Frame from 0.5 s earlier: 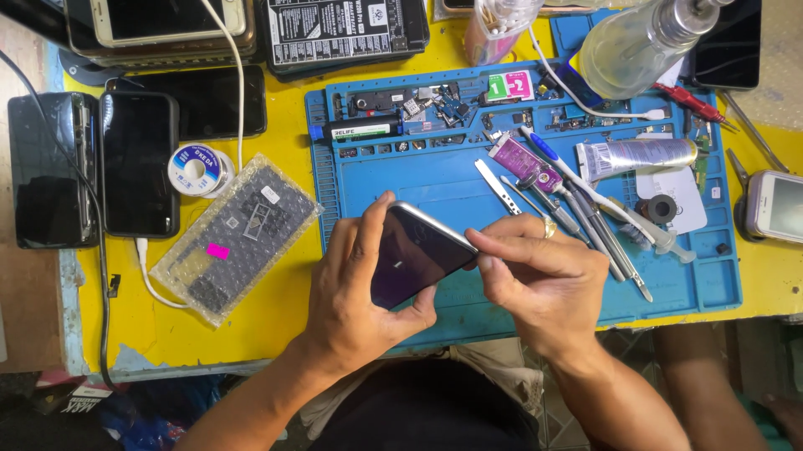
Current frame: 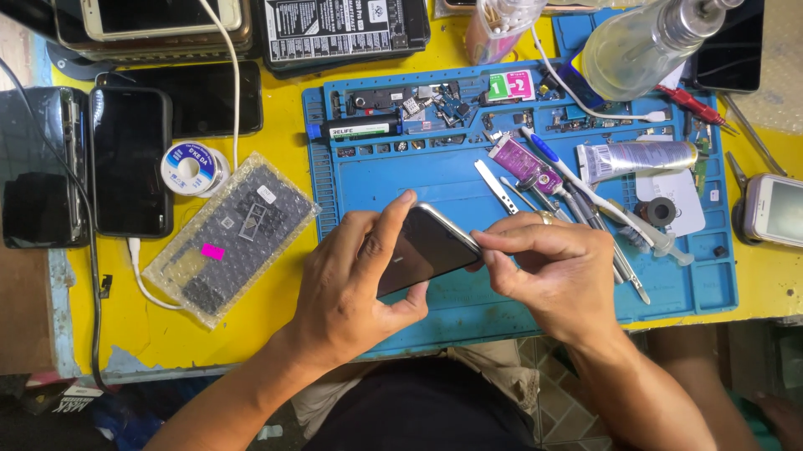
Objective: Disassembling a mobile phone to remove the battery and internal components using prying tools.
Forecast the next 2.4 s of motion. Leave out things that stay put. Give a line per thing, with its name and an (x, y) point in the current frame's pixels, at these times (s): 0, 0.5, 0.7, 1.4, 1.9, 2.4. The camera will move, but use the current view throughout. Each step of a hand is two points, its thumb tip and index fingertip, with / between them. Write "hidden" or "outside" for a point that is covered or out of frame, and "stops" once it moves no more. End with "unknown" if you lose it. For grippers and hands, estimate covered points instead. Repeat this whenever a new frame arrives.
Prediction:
black smartphone with silver frame: (420, 253) (426, 253) (425, 251) (387, 204) (381, 210) (371, 207)
left hand: (413, 271)/(407, 200) (420, 281)/(424, 204) (424, 287)/(421, 196) (415, 242)/(331, 129) (413, 242)/(322, 152) (404, 230)/(311, 142)
right hand: (480, 252)/(478, 243) (494, 265)/(472, 227) (494, 262)/(471, 221) (431, 262)/(426, 251) (424, 248)/(425, 253) (420, 263)/(413, 245)

